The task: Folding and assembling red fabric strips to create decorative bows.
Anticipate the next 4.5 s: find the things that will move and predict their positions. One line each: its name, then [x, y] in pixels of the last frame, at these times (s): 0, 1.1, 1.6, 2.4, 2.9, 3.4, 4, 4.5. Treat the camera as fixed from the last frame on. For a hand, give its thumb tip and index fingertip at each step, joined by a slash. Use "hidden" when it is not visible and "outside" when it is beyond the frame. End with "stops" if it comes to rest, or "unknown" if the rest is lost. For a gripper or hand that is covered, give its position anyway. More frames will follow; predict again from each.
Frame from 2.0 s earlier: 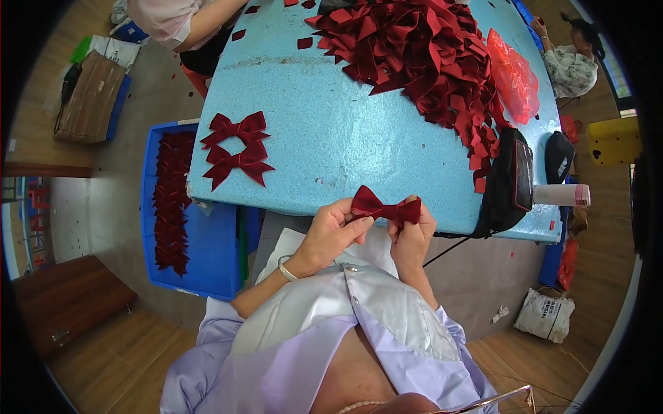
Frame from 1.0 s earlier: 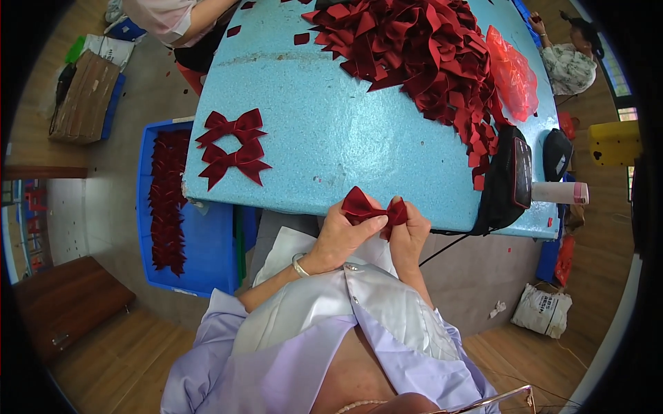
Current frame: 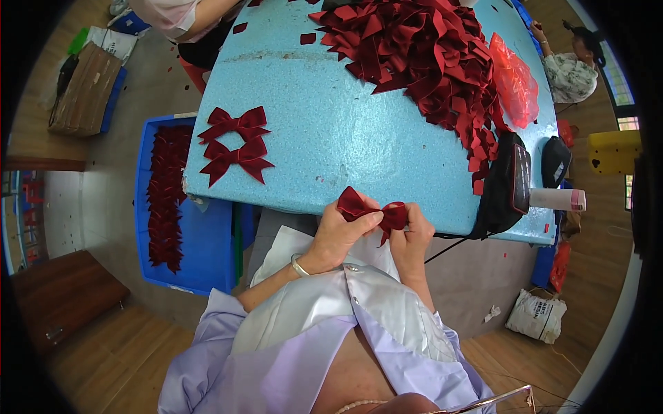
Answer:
dark red velvet bow: [378, 215] [379, 185] [379, 181] [383, 179] [379, 179] [379, 177] [382, 181] [384, 182]
left hand: [378, 216]/[375, 209] [344, 186]/[342, 182] [373, 206]/[381, 188] [374, 207]/[384, 184] [376, 208]/[382, 186] [379, 209]/[384, 187] [371, 181]/[367, 173] [372, 177]/[373, 173]
right hand: [391, 212]/[395, 215] [403, 178]/[402, 192] [401, 173]/[406, 187] [414, 172]/[414, 162] [390, 163]/[389, 148] [375, 157]/[377, 152] [384, 162]/[383, 159] [393, 175]/[390, 168]

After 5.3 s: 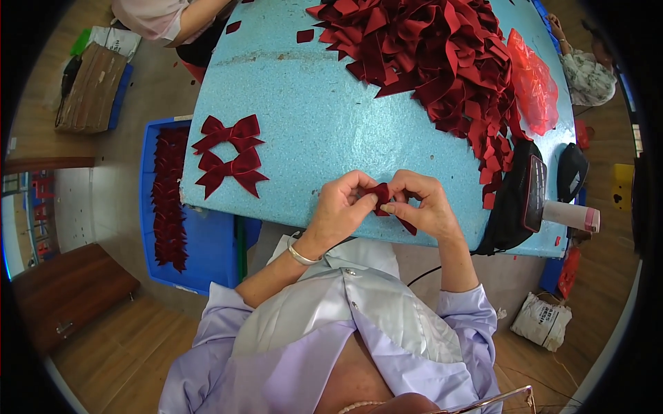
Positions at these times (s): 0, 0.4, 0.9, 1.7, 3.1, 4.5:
dark red velvet bow: [383, 199] [384, 200] [386, 194] [383, 191] [385, 192] [400, 215]
left hand: [375, 195]/[378, 191] [376, 200]/[376, 198] [378, 193]/[376, 186] [385, 222]/[393, 200] [357, 192]/[361, 170] [397, 226]/[399, 211]
right hand: [388, 208]/[391, 196] [385, 210]/[394, 205] [390, 186]/[399, 184] [376, 176]/[383, 167] [416, 207]/[420, 202] [424, 202]/[417, 205]

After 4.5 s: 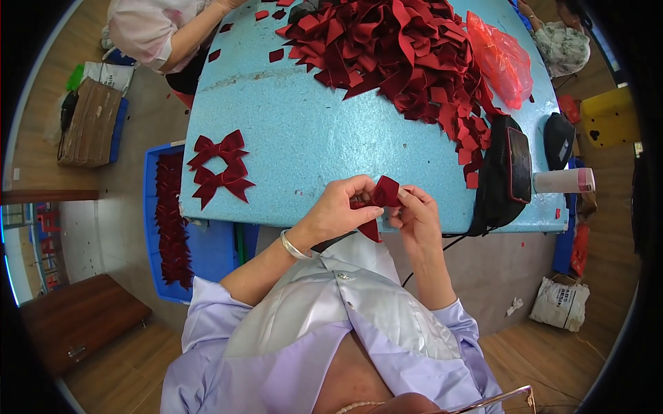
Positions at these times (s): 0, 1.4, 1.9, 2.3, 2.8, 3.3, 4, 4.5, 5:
dark red velvet bow: [379, 203] [372, 208] [370, 204] [369, 206] [369, 209] [366, 212] [375, 209] [378, 214] [371, 205]
left hand: [379, 214]/[379, 200] [369, 220]/[371, 208] [369, 216]/[369, 205] [367, 216]/[363, 201] [366, 218]/[369, 203] [364, 220]/[370, 210] [376, 211]/[373, 206] [376, 208]/[376, 204] [372, 213]/[368, 195]
right hand: [403, 188]/[396, 193] [388, 195]/[391, 193] [393, 200]/[395, 194] [397, 206]/[401, 192] [395, 210]/[393, 201] [391, 215]/[389, 206] [380, 214]/[381, 203] [391, 201]/[387, 206] [390, 201]/[384, 209]

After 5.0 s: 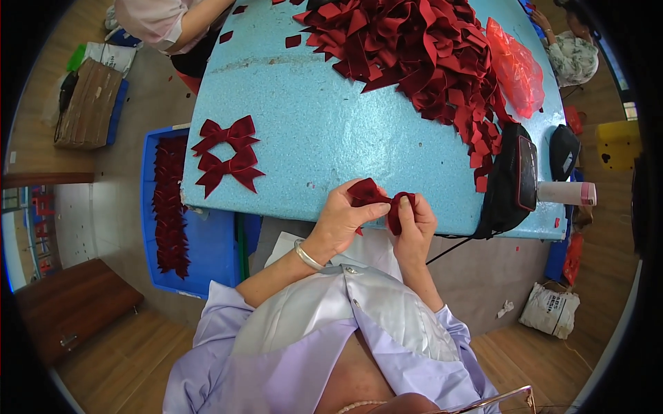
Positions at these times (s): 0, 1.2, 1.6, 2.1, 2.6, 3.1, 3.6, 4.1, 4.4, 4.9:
dark red velvet bow: [385, 203] [377, 206] [375, 200] [379, 198] [379, 199] [371, 199] [373, 197] stops
left hand: [386, 211]/[383, 192] [379, 213]/[377, 196] [376, 198]/[372, 194] [355, 193]/[358, 182] [333, 181]/[339, 171] [369, 200]/[373, 193] [352, 191]/[352, 189] [375, 197]/[380, 187] [376, 202]/[382, 188] [374, 205]/[380, 190]
right hand: [404, 199]/[397, 207] [395, 188]/[387, 179] [386, 171]/[384, 176] [383, 177]/[381, 184] [385, 179]/[381, 187] [393, 186]/[387, 186] [400, 190]/[399, 191] [395, 183]/[396, 180] [400, 203]/[404, 202] [384, 219]/[382, 232]

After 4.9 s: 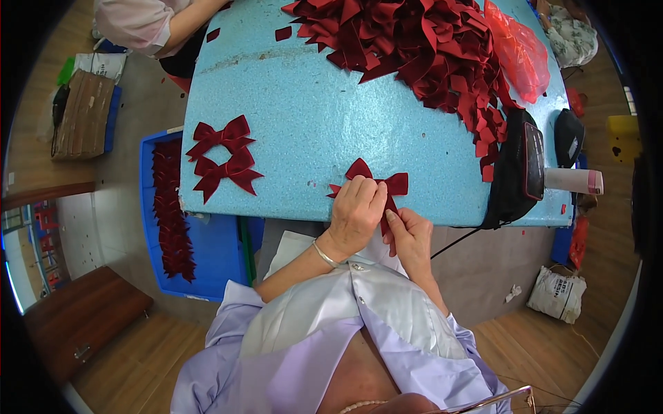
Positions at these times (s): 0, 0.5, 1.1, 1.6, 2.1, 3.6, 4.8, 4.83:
dark red velvet bow: [380, 186] [380, 186] [381, 185] [385, 188] [385, 199] [379, 206] stops
left hand: [379, 199]/[384, 184] [380, 196]/[382, 184] [383, 206]/[383, 191] [369, 194]/[356, 168] [384, 206]/[381, 196] [378, 212]/[377, 201] [379, 216]/[377, 206] [380, 217]/[377, 206]
right hand: [389, 213]/[388, 227] [386, 214]/[392, 228] [401, 182]/[406, 188] [412, 187]/[409, 188] [403, 193]/[401, 200] [403, 207]/[407, 203] [402, 214]/[407, 202] [403, 213]/[408, 201]

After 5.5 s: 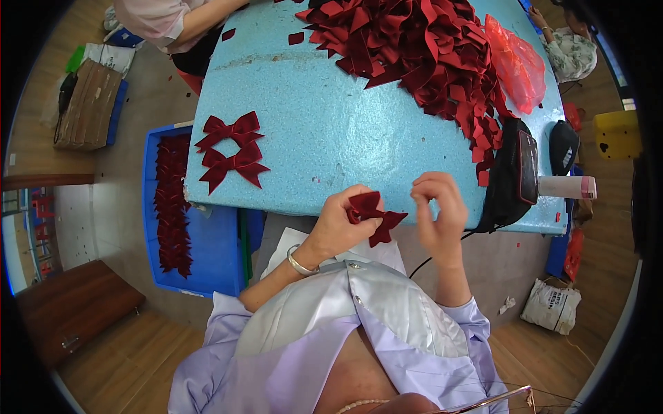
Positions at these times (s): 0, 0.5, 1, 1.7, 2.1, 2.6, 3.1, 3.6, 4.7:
dark red velvet bow: [377, 215] [381, 211] [380, 206] [373, 197] [374, 199] [380, 200] [395, 198] [386, 206] [386, 214]
left hand: [379, 223]/[379, 209] [380, 217]/[380, 205] [379, 207]/[381, 199] [373, 189]/[373, 191] [373, 188]/[374, 193] [375, 192]/[379, 200] [365, 204]/[366, 192] [390, 209]/[385, 203] [389, 219]/[381, 210]
right hand: [411, 203]/[414, 195] [404, 197]/[396, 208] [411, 182]/[400, 192] [393, 206]/[385, 203] [396, 209]/[395, 198] [403, 197]/[396, 199] [419, 190]/[407, 200] [401, 199]/[392, 206] [402, 208]/[394, 216]

